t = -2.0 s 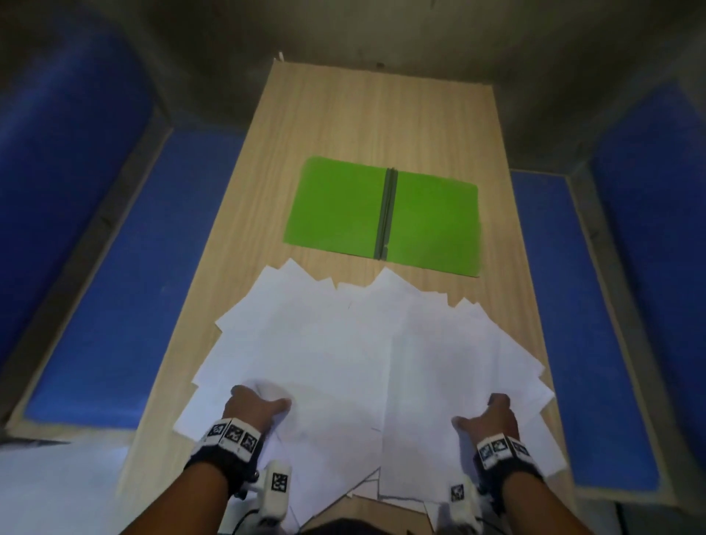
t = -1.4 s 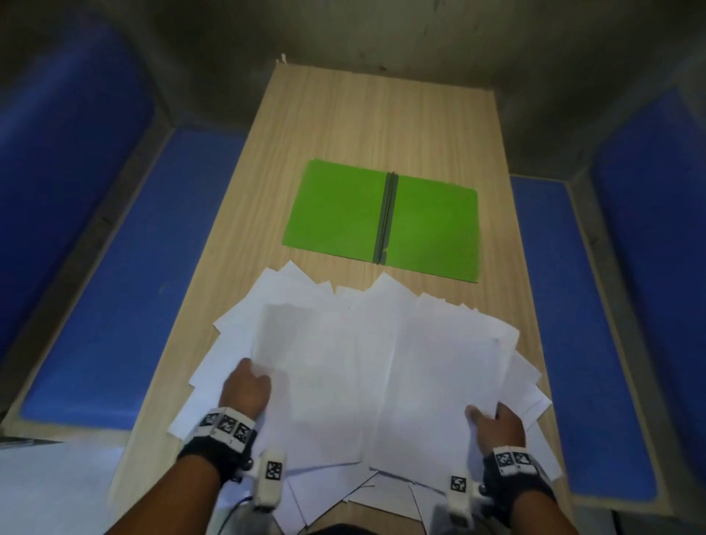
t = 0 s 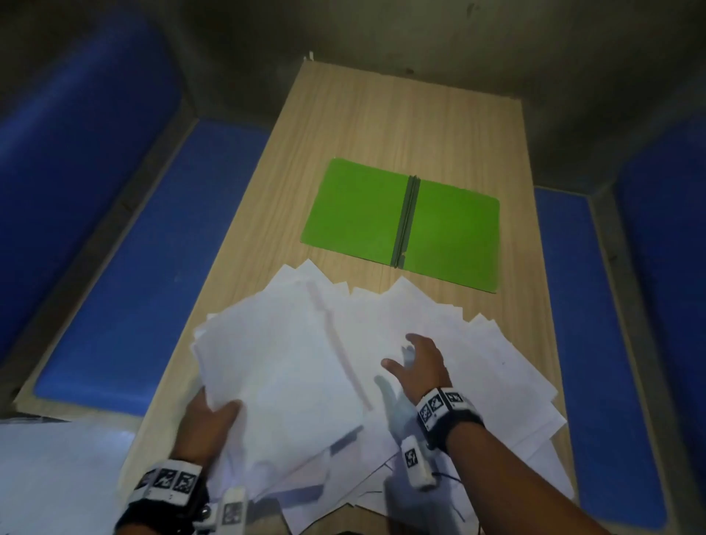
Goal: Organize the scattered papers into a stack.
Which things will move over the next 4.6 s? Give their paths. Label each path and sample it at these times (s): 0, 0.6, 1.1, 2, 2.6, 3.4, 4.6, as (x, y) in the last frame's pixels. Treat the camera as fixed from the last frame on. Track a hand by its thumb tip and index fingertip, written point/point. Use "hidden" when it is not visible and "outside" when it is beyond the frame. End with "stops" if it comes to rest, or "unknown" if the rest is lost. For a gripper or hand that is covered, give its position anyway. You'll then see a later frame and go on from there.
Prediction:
stack of white paper sheets: (281, 381) (265, 404) (211, 368) (358, 401) (367, 413) (239, 377) (222, 382)
bunch of white paper sheets: (370, 353) (331, 357) (387, 371) hidden hidden hidden hidden
left hand: (246, 403)/(237, 386) (217, 429)/(211, 411) (177, 393)/(174, 378) (295, 406)/(290, 401) (281, 414)/(278, 406) (208, 382)/(201, 365) (180, 398)/(176, 380)
right hand: (384, 359)/(405, 338) (338, 388)/(367, 350) (453, 401)/(460, 381) (437, 439)/(447, 423) (457, 470)/(464, 470) (413, 388)/(410, 365) (386, 386)/(375, 364)

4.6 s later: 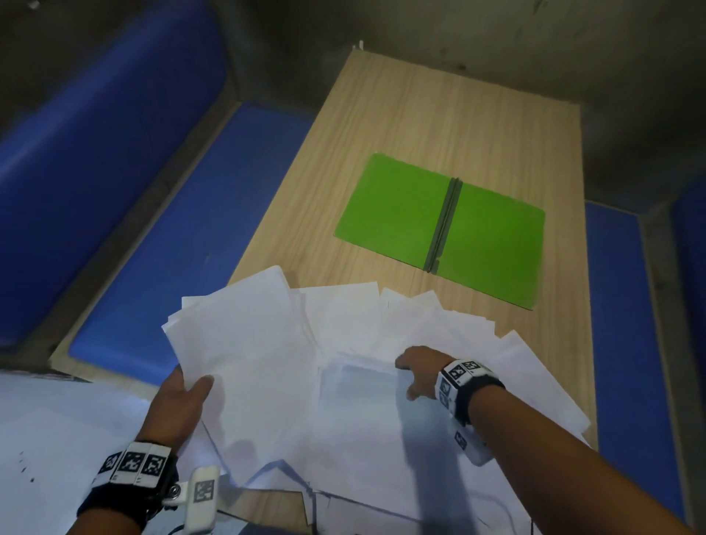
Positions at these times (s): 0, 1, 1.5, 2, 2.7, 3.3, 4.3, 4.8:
stack of white paper sheets: (248, 370) (248, 375) (256, 344) (375, 396) (371, 414) (366, 428) (217, 363) (234, 375)
bunch of white paper sheets: (392, 436) (423, 455) (462, 440) (480, 399) (591, 390) hidden hidden hidden
bunch of white paper sheets: hidden hidden hidden hidden hidden hidden (393, 421) (443, 418)
left hand: (206, 380)/(203, 362) (196, 385)/(191, 367) (210, 351)/(210, 339) (318, 379)/(322, 374) (301, 388)/(301, 380) (326, 398)/(318, 386) (195, 388)/(185, 380) (210, 402)/(199, 383)
right hand: (410, 394)/(400, 369) (469, 472)/(486, 463) (511, 459)/(517, 437) (473, 435)/(488, 423) (616, 418)/(616, 440) (428, 404)/(441, 387) (419, 420)/(426, 401) (464, 404)/(494, 384)

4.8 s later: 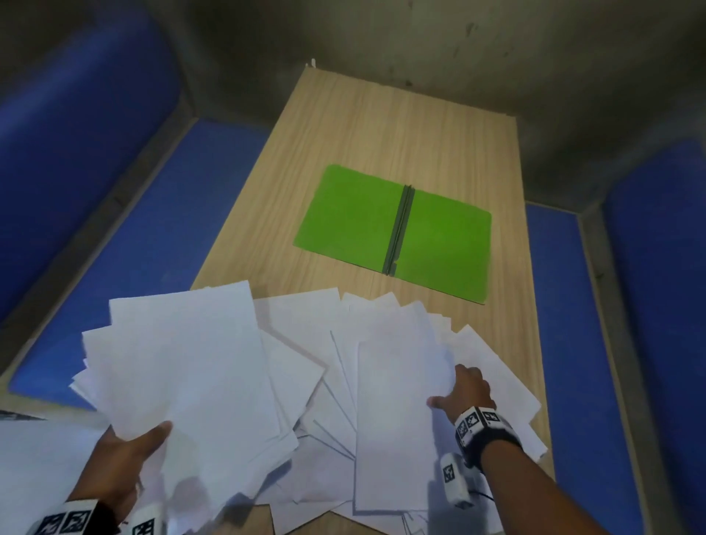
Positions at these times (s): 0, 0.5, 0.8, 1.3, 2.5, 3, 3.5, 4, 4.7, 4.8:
stack of white paper sheets: (193, 392) (214, 386) (211, 391) (212, 393) (187, 392) (273, 356) (380, 391) (389, 369) (399, 340) (399, 332)
bunch of white paper sheets: (406, 414) (450, 363) (453, 429) (428, 463) (413, 433) (403, 343) hidden hidden hidden hidden
left hand: (167, 422)/(156, 404) (186, 414)/(178, 396) (184, 417)/(175, 399) (185, 417)/(172, 400) (161, 420)/(148, 404) (278, 375)/(266, 358) (335, 379)/(334, 372) (363, 360)/(356, 322) (354, 336)/(351, 325) (339, 327)/(336, 318)
right hand: (425, 398)/(452, 377) (476, 384)/(489, 373) (471, 437)/(489, 426) (453, 402)/(442, 394) (407, 358)/(393, 358) (447, 335)/(446, 305) (409, 418)/(421, 395) (418, 376)/(434, 357) (437, 364)/(454, 367) (465, 361)/(471, 371)

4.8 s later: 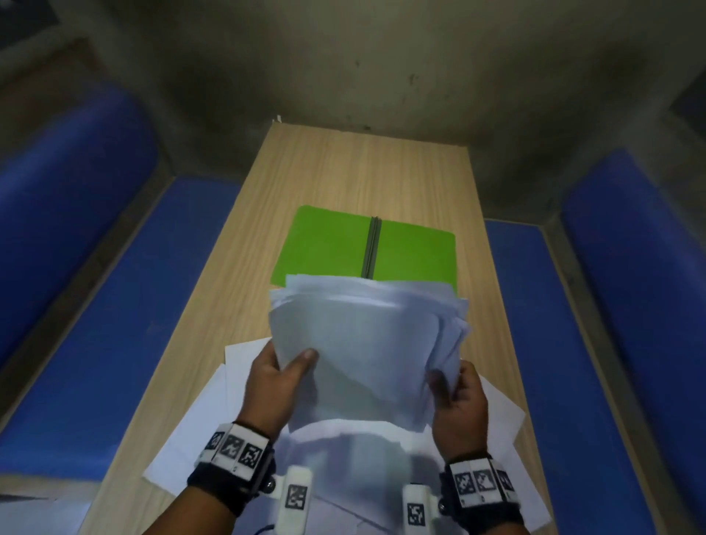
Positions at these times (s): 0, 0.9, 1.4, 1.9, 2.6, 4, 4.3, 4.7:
stack of white paper sheets: (366, 351) (358, 364) (360, 377) (355, 374) (355, 361) (370, 369) (273, 368) (215, 408)
left hand: (311, 354)/(307, 345) (321, 374)/(311, 369) (321, 391)/(308, 367) (315, 379)/(304, 367) (325, 383)/(312, 365) (333, 378)/(321, 397) (251, 393)/(240, 394) (207, 438)/(190, 441)
right hand: (429, 371)/(436, 380) (414, 394)/(418, 385) (413, 402)/(416, 403) (391, 414)/(406, 351) (382, 398)/(412, 356) (399, 393)/(408, 384) (398, 450)/(447, 432) (425, 449)/(426, 452)

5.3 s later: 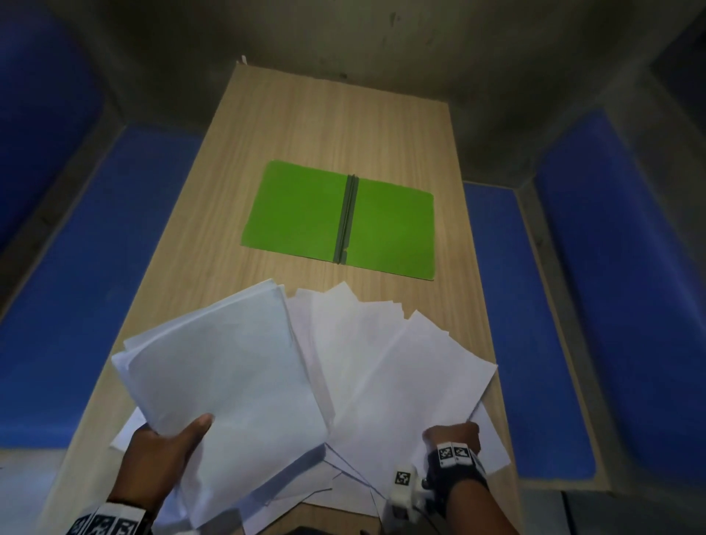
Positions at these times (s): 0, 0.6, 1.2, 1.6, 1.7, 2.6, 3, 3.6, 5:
stack of white paper sheets: (226, 392) (217, 401) (222, 396) (241, 396) (249, 400) (324, 408) (322, 400) (317, 397) (323, 398)
bunch of white paper sheets: (410, 397) (390, 402) (411, 384) (451, 348) (447, 346) hidden hidden hidden hidden
left hand: (211, 419)/(190, 422) (207, 425)/(179, 431) (204, 420)/(185, 420) (217, 413)/(203, 410) (221, 414)/(211, 410) (250, 401)/(246, 403) (251, 386)/(251, 387) (249, 399)/(254, 397) (297, 411)/(289, 393)
right hand: (426, 435)/(450, 433) (403, 409)/(437, 399) (446, 407)/(464, 388) (482, 400)/(485, 383) (478, 397)/(477, 381) (403, 400)/(416, 388) (387, 403)/(396, 391) (372, 361)/(385, 352) (357, 372)/(364, 362)

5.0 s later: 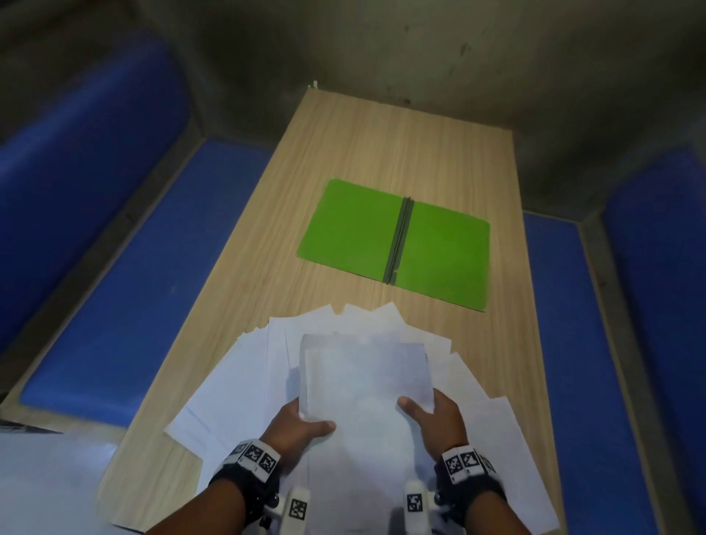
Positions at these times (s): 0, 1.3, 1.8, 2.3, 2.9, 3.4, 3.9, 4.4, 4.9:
stack of white paper sheets: (364, 419) (356, 432) (361, 428) (332, 426) (354, 435) (360, 430) (334, 411) (349, 432) (353, 416)
white paper sheet: hidden (435, 441) (447, 407) (452, 402) hidden hidden hidden hidden hidden
white paper sheet: hidden hidden hidden hidden (455, 452) (461, 480) (436, 450) (365, 443) hidden
left hand: (337, 429)/(330, 408) (317, 433)/(311, 414) (318, 439)/(314, 418) (311, 441)/(308, 420) (312, 436)/(306, 420) (308, 436)/(308, 418) (318, 436)/(312, 424) (285, 383)/(298, 406) (333, 429)/(323, 409)
right hand: (401, 398)/(409, 388) (430, 425)/(451, 438) (449, 395)/(454, 399) (489, 354)/(500, 333) (444, 443)/(468, 449) (494, 454)/(507, 475) (465, 364)/(465, 364) (392, 362)/(404, 352) (390, 423)/(410, 414)

